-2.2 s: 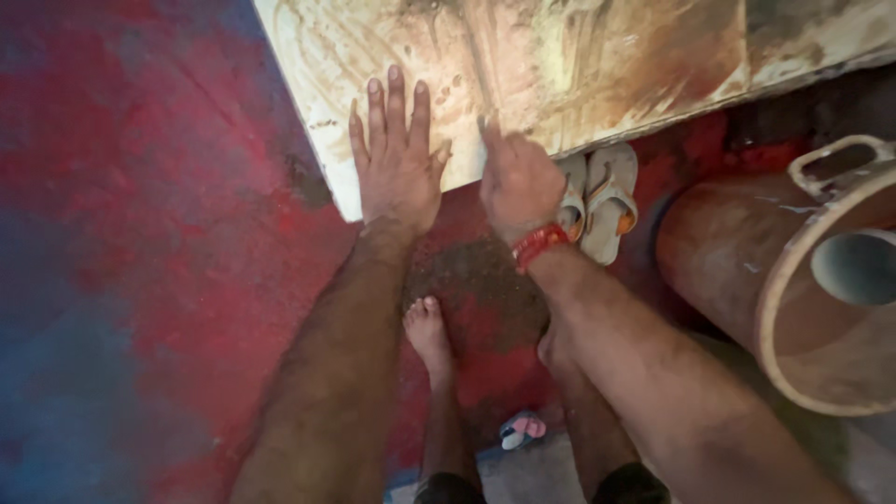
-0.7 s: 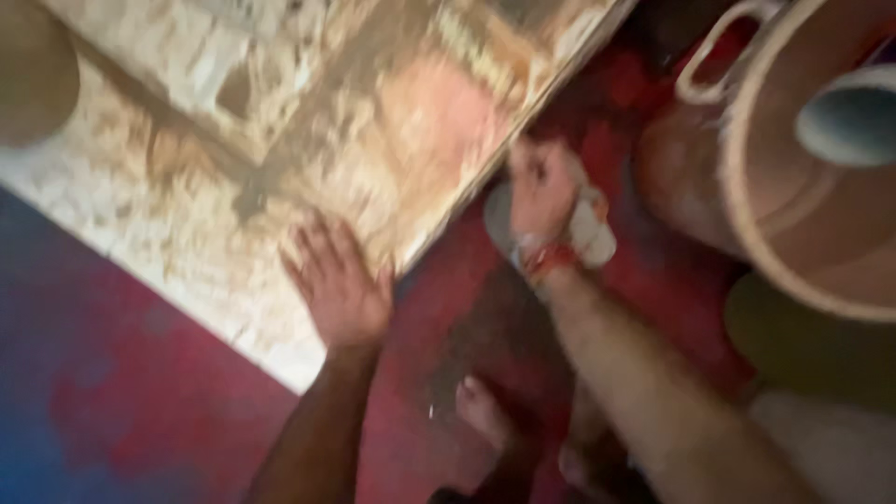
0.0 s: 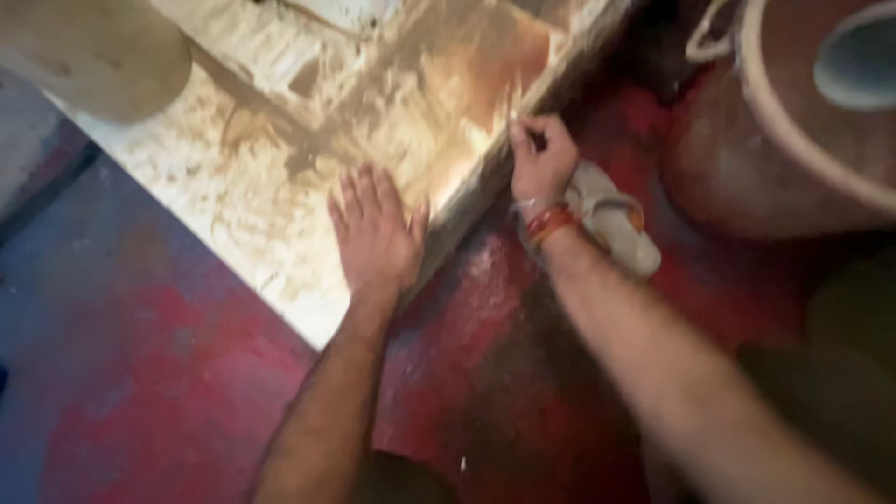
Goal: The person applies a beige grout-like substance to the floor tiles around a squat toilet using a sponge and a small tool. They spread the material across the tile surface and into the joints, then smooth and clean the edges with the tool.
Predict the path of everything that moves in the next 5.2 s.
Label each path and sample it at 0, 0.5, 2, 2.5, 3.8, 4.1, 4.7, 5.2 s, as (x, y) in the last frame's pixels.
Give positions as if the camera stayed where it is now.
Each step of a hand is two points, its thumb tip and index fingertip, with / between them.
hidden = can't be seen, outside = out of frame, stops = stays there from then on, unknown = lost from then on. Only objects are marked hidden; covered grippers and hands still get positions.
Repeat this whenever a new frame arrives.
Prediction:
small white scraping tool: (514, 119) (440, 203) (436, 239) (496, 190) (485, 195) (461, 211) (499, 179) (516, 167)
left hand: (427, 207)/(381, 169) (439, 219)/(404, 153) (380, 310)/(340, 267) (414, 279)/(400, 208) stops
right hand: (515, 135)/(522, 137) (438, 202)/(448, 194) (445, 238)/(444, 231) (484, 201)/(490, 196) (478, 201)/(482, 199) (466, 209)/(471, 206) (490, 189)/(495, 188) (516, 160)/(526, 158)

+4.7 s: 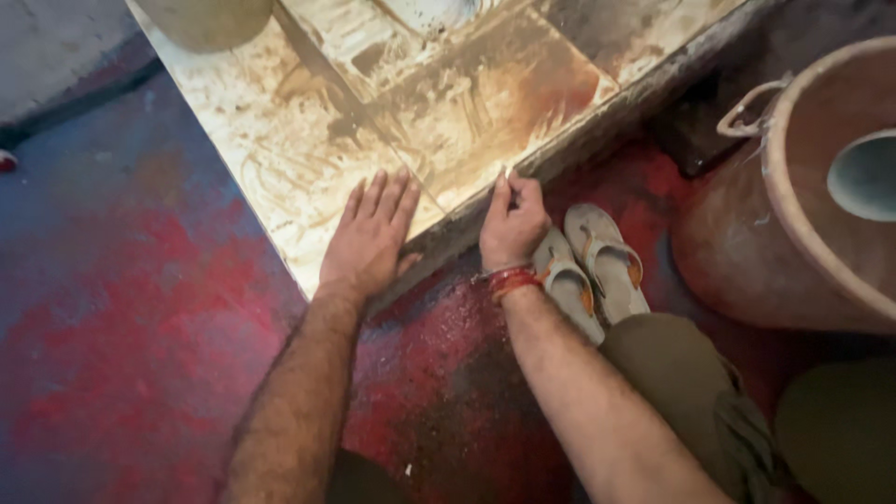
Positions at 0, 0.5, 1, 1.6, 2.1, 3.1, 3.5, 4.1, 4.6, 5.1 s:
small white scraping tool: (505, 172) (523, 168) (567, 136) (622, 306) (604, 260) (555, 128) (556, 141) (544, 152) (553, 141) (586, 126)
grey flip-flop with orange trim: (608, 265) (608, 265) (608, 265) (629, 278) hidden hidden hidden hidden hidden hidden
left hand: (416, 257)/(412, 179) (417, 254)/(413, 178) (420, 254)/(413, 178) (422, 254)/(417, 179) (438, 244)/(419, 169) (489, 213)/(498, 126) (491, 212)/(499, 126) (488, 204)/(495, 120) (499, 207)/(481, 116) (512, 198)/(491, 101)
right hand: (496, 179)/(501, 182) (523, 161)/(533, 161) (567, 152)/(577, 147) (579, 309)/(581, 293) (622, 253)/(618, 228) (549, 148)/(554, 140) (553, 153)/(557, 143) (558, 144)/(564, 153) (568, 134)/(571, 139) (585, 125)/(588, 129)

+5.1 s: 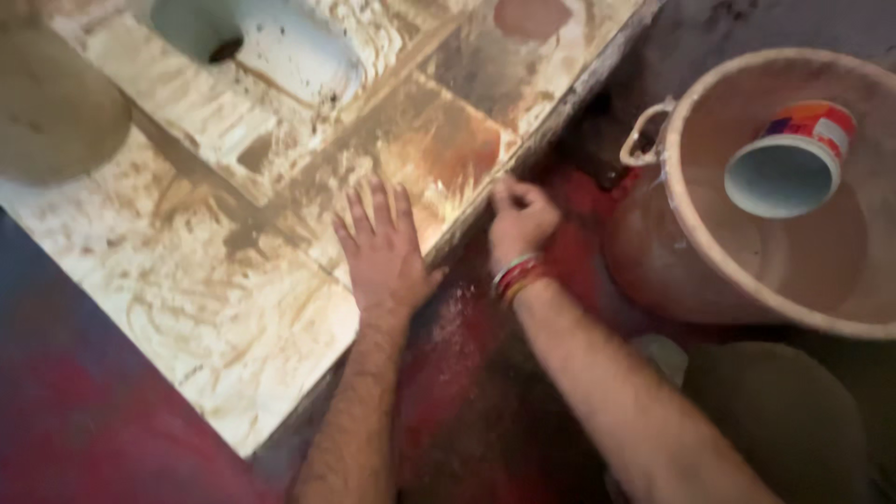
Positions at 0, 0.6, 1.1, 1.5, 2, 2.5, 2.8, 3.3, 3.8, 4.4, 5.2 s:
small white scraping tool: (500, 179) (517, 146) (518, 153) (502, 164) (506, 156) (502, 150) (503, 154) (498, 134) (563, 102) (564, 107) (573, 84)
left hand: (444, 271)/(399, 182) (471, 245)/(447, 152) (467, 240)/(446, 147) (467, 245)/(446, 154) (466, 242)/(447, 149) (470, 243)/(443, 148) stops
right hand: (499, 180)/(503, 181) (511, 152)/(518, 147) (522, 149)/(527, 140) (505, 157)/(507, 166) (509, 162)/(514, 159) (506, 149)/(513, 147) (507, 155)/(510, 162) (503, 148)/(507, 142) (555, 112)/(560, 109) (554, 121)/(556, 119) (568, 98)/(573, 91)

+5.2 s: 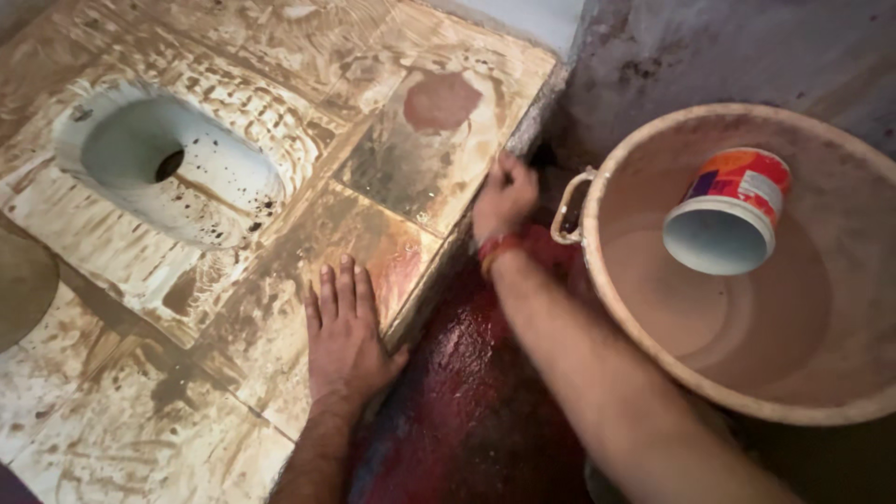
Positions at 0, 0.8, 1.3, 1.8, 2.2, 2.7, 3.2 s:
small white scraping tool: (500, 158) hidden hidden hidden (521, 44) (545, 65) (550, 67)
left hand: (406, 350)/(356, 264) (404, 345)/(357, 262) (407, 346)/(360, 262) (403, 346)/(354, 260) (403, 339)/(355, 257) (420, 329)/(361, 256) (514, 183)/(465, 127)
right hand: (497, 172)/(502, 164) (545, 97)/(540, 102) (540, 69)/(544, 66) (539, 67)/(543, 56) (533, 44)/(532, 43) (556, 71)/(553, 61) (557, 73)/(549, 70)

